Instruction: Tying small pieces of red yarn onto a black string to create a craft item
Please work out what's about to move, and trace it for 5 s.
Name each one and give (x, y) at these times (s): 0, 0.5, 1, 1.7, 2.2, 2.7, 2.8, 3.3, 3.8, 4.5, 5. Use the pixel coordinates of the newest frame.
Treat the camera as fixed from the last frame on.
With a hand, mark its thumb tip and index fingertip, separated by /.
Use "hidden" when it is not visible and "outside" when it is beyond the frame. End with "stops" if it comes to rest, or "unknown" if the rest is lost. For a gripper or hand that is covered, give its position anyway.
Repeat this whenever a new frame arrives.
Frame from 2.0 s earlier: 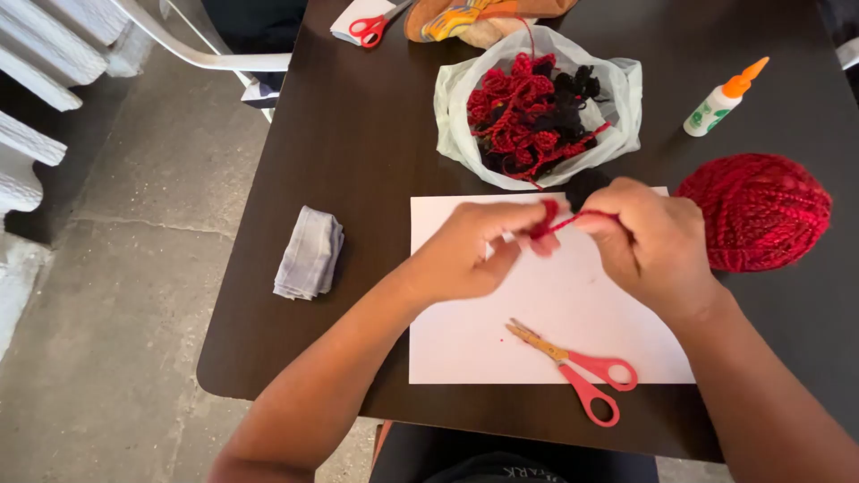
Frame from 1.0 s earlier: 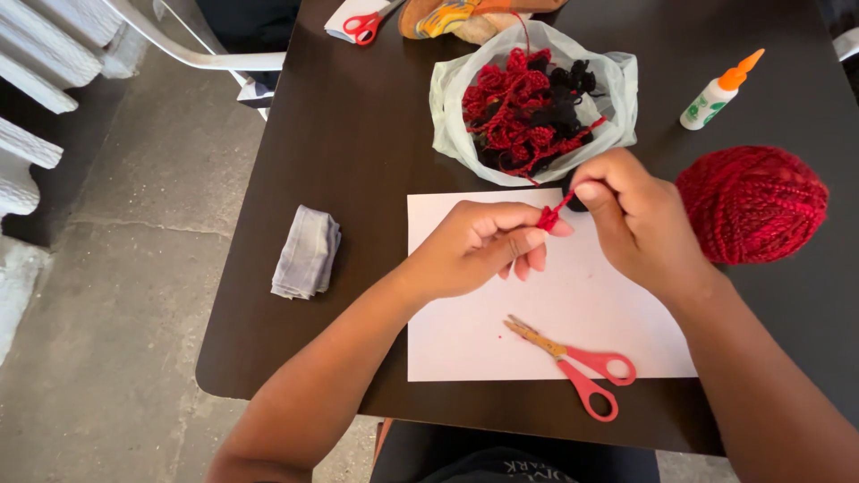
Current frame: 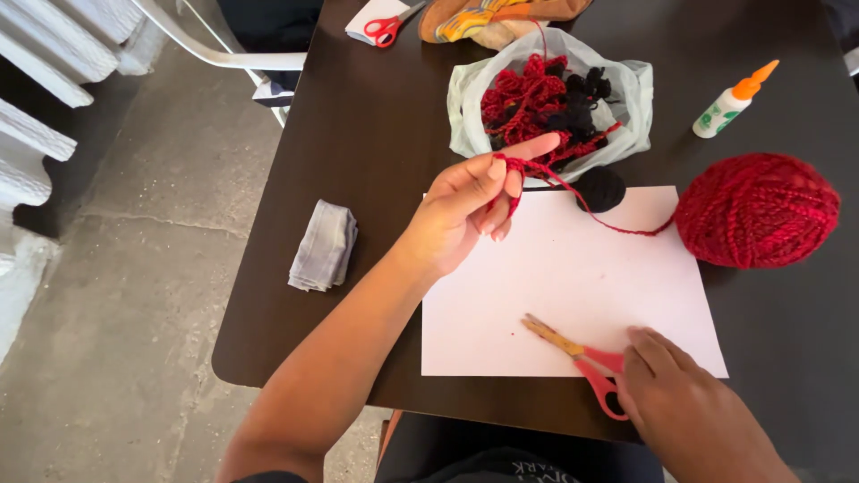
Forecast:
pink-handled scissors: (588, 358) (598, 353) (576, 293) (598, 317) (600, 328) stops
small looped piece of red yarn: (514, 174) (516, 178) (544, 224) (524, 171) (490, 161) (529, 198) (535, 196) (547, 208) (551, 213) (551, 209) (537, 187)
left hand: (502, 168)/(513, 198) (504, 174)/(520, 206) (534, 221)/(541, 255) (504, 186)/(526, 200) (475, 170)/(492, 188) (526, 182)/(544, 197) (531, 187)/(547, 204) (541, 197)/(560, 213) (545, 199)/(559, 211) (546, 189)/(560, 202) (540, 174)/(554, 181)
right hand: (629, 381)/(638, 375) (635, 384)/(643, 360) (594, 348)/(546, 359) (638, 343)/(638, 328) (597, 240)/(602, 220) (615, 171)/(607, 199) (620, 164)/(611, 188) (578, 197)/(566, 194) (561, 211)/(542, 192) (571, 185)/(561, 174) (529, 209)/(548, 202)

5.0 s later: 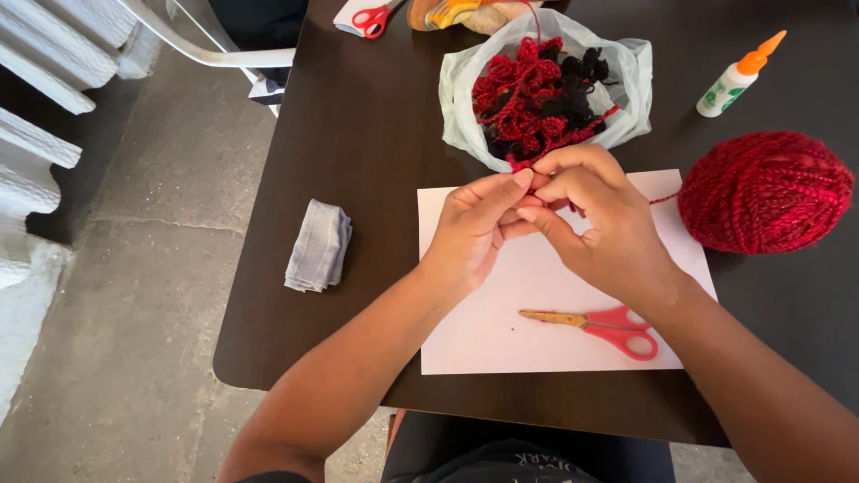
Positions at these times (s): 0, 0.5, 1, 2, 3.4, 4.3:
pink-handled scissors: (599, 323) (599, 323) (599, 323) (599, 323) (613, 312) (591, 264)
small looped piece of red yarn: (526, 181) (532, 193) (540, 199) (531, 213) (510, 197) (518, 217)
left hand: (529, 167)/(544, 174) (522, 169)/(538, 174) (538, 180)/(548, 192) (535, 208)/(550, 214) (514, 191)/(528, 198) (530, 215)/(539, 227)
right hand: (519, 204)/(538, 196) (560, 177)/(559, 192) (574, 169)/(575, 182) (572, 202)/(551, 196) (634, 370)/(594, 379) (626, 310)/(581, 339)

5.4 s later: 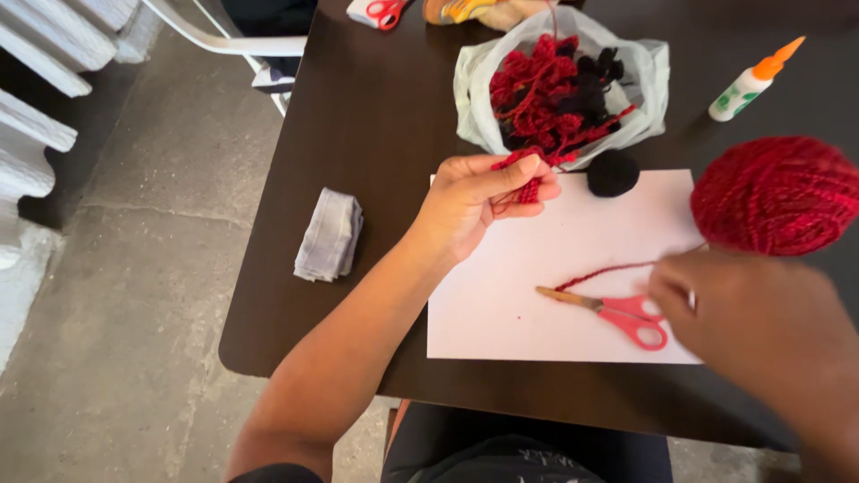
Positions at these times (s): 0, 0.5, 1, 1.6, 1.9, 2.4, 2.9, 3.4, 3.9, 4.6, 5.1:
small looped piece of red yarn: (526, 176) (525, 176) (541, 182) (530, 172) (527, 169) (542, 182) (552, 184) (552, 201) (562, 202) (555, 198) (568, 202)
left hand: (534, 162)/(547, 169) (532, 160)/(548, 169) (542, 181)/(547, 183) (549, 171)/(550, 166) (546, 166)/(546, 158) (564, 174)/(561, 172) (578, 190)/(575, 189) (574, 218)/(568, 218) (575, 210)/(575, 210) (561, 186)/(559, 204) (561, 210)/(575, 198)
right hand: (668, 282)/(678, 298) (615, 211)/(609, 210) (542, 218)/(542, 218) (597, 187)/(566, 184) (593, 186)/(563, 182) (589, 174)/(584, 166) (587, 181)/(579, 175) (586, 207)/(587, 215) (589, 204)/(594, 209) (624, 187)/(634, 210) (624, 168)/(633, 183)

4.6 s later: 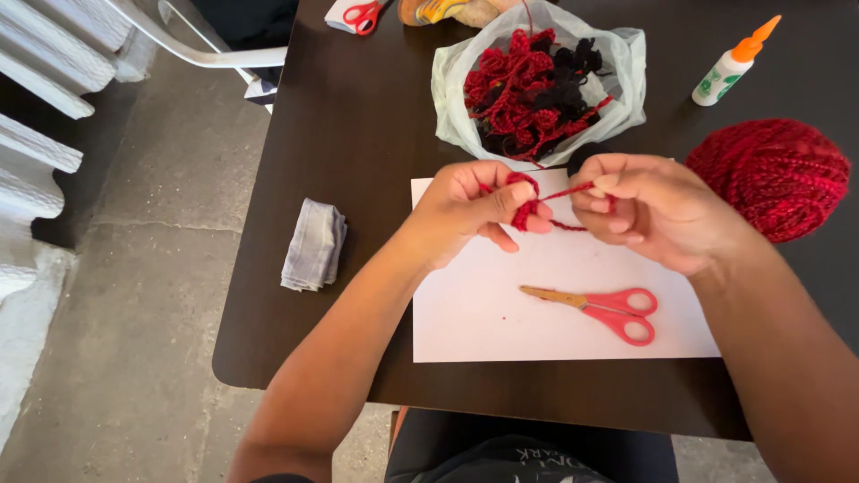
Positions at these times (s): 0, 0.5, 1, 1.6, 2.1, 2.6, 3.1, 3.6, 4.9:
small looped piece of red yarn: (523, 200) (535, 204) (546, 226) (537, 207) (534, 201) (545, 186) (540, 172) (528, 178) (515, 157)
left hand: (526, 189)/(528, 206) (526, 213)/(543, 199) (537, 229)/(526, 185) (529, 225)/(522, 172) (529, 221)/(526, 164) (523, 200)/(507, 150) (536, 192)/(539, 180) (524, 188)/(516, 189) (509, 174)/(512, 179)
right hand: (592, 185)/(605, 207) (592, 166)/(602, 181) (540, 243)/(527, 220) (558, 217)/(551, 211) (543, 212)/(543, 212) (552, 186)/(550, 191) (543, 185)/(541, 192) (547, 201)/(536, 212) (570, 183)/(556, 173)

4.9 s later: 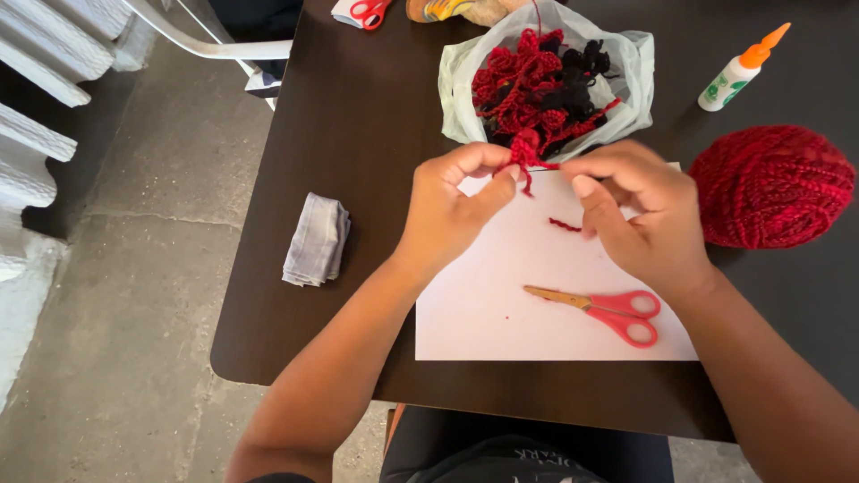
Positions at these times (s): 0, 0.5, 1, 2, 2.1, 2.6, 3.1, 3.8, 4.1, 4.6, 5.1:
pink-handled scissors: (601, 306) (601, 306) (601, 306) (601, 306) (601, 306) (601, 306) (601, 306) (600, 313) (603, 312) (572, 297) (565, 273)
small looped piece of red yarn: (526, 154) (533, 163) (524, 156) (533, 191) (538, 199) (530, 188) (526, 190) (523, 192) (525, 198) (533, 209) (536, 217)
left hand: (520, 171)/(522, 176) (528, 182)/(528, 182) (515, 173)/(521, 170) (527, 195)/(524, 210) (531, 203)/(525, 219) (522, 195)/(527, 206) (513, 197)/(517, 205) (505, 203)/(530, 202) (510, 207)/(533, 204) (518, 218)/(539, 222) (525, 223)/(543, 228)
right hand: (581, 182)/(567, 172) (558, 201)/(562, 191) (564, 203)/(557, 214) (547, 211)/(556, 187) (549, 216)/(549, 209) (604, 195)/(595, 205) (561, 191)/(577, 186) (643, 342)/(637, 305) (631, 351)/(640, 341) (594, 353)/(547, 387) (582, 322)/(543, 356)

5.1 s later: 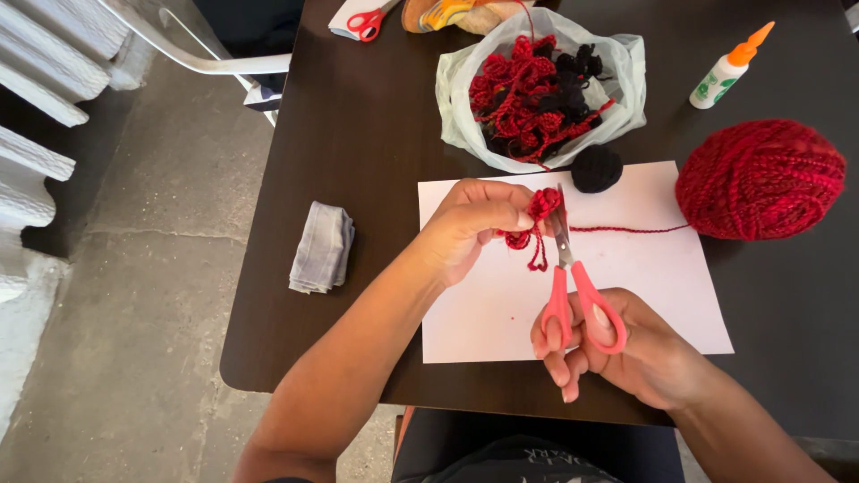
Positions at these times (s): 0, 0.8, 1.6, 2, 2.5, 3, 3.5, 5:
pink-handled scissors: (568, 268) (681, 267) (652, 298) (643, 304) stops
small looped piece of red yarn: (537, 216) (514, 192) (518, 194) (523, 194) (516, 187) (529, 214) (539, 246) (515, 211)
short red yarn offcut: hidden (662, 206) (646, 256) hidden hidden hidden hidden hidden
left hand: (526, 222)/(544, 226) (504, 197)/(528, 191) (509, 202)/(528, 199) (517, 202)/(524, 202) (512, 195)/(491, 207) (528, 219)/(518, 226) (539, 247)/(545, 263) (506, 217)/(507, 217)
right hand: (586, 316)/(549, 351) (689, 321)/(663, 326) (704, 332)/(699, 291) (579, 247)/(567, 215) (562, 198)/(566, 208) (553, 225)/(537, 183) (561, 231)/(554, 232) (527, 233)/(522, 234)

